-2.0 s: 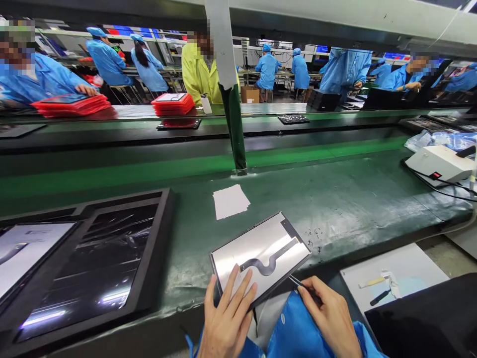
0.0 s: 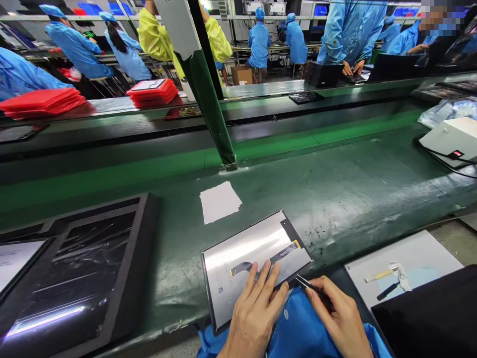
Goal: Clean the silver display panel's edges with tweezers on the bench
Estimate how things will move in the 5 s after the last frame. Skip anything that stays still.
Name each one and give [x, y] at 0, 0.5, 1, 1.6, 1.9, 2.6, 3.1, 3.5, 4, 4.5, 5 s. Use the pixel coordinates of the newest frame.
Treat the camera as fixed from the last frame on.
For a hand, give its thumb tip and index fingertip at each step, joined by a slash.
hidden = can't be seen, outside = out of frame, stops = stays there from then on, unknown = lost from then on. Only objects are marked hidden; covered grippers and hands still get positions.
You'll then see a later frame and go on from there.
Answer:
metal tweezers: [307, 284] [309, 285] [308, 286] [309, 287] [308, 288] [302, 309] [299, 314] stops
left hand: [270, 294]/[285, 285] [272, 295]/[282, 288] [272, 295]/[283, 286] [273, 295]/[284, 287] [272, 295]/[284, 287] [262, 298]/[275, 277] stops
right hand: [310, 289]/[306, 293] [311, 290]/[307, 293] [311, 293]/[307, 296] [310, 292]/[307, 296] [311, 295]/[305, 291] [298, 292]/[287, 291] [294, 294]/[284, 292] stops

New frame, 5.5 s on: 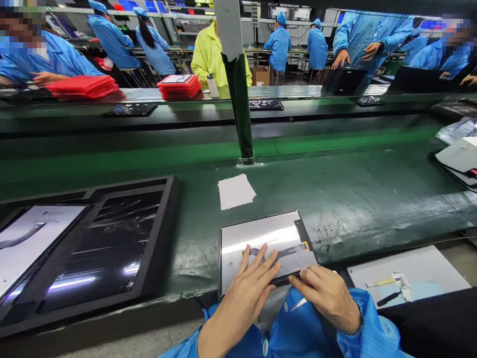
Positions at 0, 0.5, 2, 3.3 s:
left hand: [269, 280]/[284, 264] [270, 281]/[284, 264] [269, 280]/[284, 263] outside/[264, 357]

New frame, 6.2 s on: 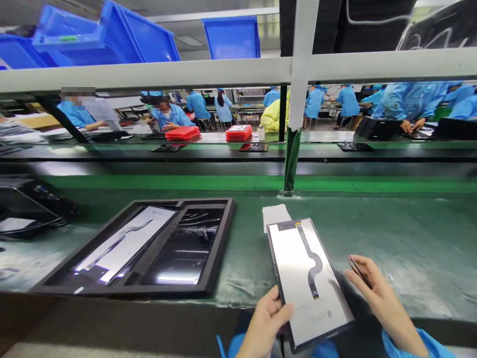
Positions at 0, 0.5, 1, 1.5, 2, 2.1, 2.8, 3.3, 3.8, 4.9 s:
silver display panel with flex cable: [307, 278] [301, 265] [307, 265] stops
metal tweezers: [359, 271] [361, 321] [364, 333] [360, 321] [358, 319] [358, 320] [355, 320] [356, 320] [355, 320] [365, 329]
left hand: [296, 304]/[299, 285] [312, 295]/[305, 278] [323, 317]/[323, 315] [338, 326]/[343, 297] [338, 326]/[344, 296] [338, 326]/[343, 297] [339, 327]/[341, 298] [330, 319]/[341, 298] [333, 322]/[341, 297] [333, 322]/[343, 297]
right hand: [345, 270]/[345, 262] [363, 328]/[355, 319] [370, 339]/[359, 335] [368, 326]/[356, 323] [369, 324]/[356, 324] [369, 326]/[356, 326] [354, 314]/[362, 337] [356, 314]/[359, 336] [357, 315]/[357, 336] [368, 323]/[367, 345]

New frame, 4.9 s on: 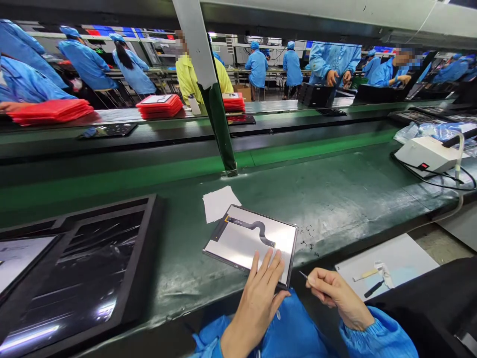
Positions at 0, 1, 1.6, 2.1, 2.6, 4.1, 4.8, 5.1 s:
metal tweezers: [306, 277] [319, 271] [330, 261] hidden hidden [351, 240] [360, 237] [365, 236]
right hand: [307, 274]/[309, 288] [321, 267]/[321, 283] [332, 256]/[329, 271] [331, 255]/[327, 264] [321, 254]/[320, 263] [353, 239]/[350, 253] [364, 236]/[362, 253] [370, 237]/[363, 248]

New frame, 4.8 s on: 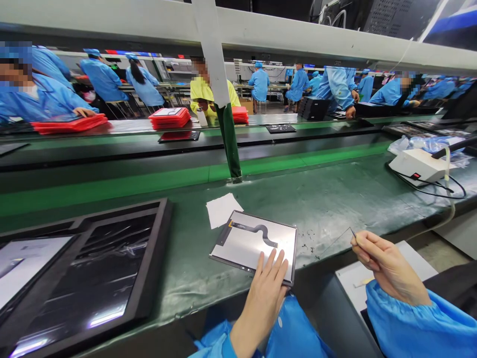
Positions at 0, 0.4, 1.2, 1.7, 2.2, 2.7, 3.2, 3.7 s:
metal tweezers: [355, 236] [359, 235] [302, 271] [296, 286] [298, 288] [294, 288] stops
left hand: [278, 280]/[291, 260] [278, 280]/[291, 261] [285, 271]/[288, 282] [285, 266]/[289, 276] [289, 275]/[293, 286] [279, 282]/[285, 290] [285, 270]/[293, 254] [281, 278]/[294, 262]
right hand: [358, 234]/[358, 251] [362, 234]/[359, 247] [304, 265]/[311, 282] [296, 284]/[301, 297] [297, 284]/[299, 301] [294, 289]/[299, 298] [296, 285]/[301, 300] [301, 279]/[298, 300]

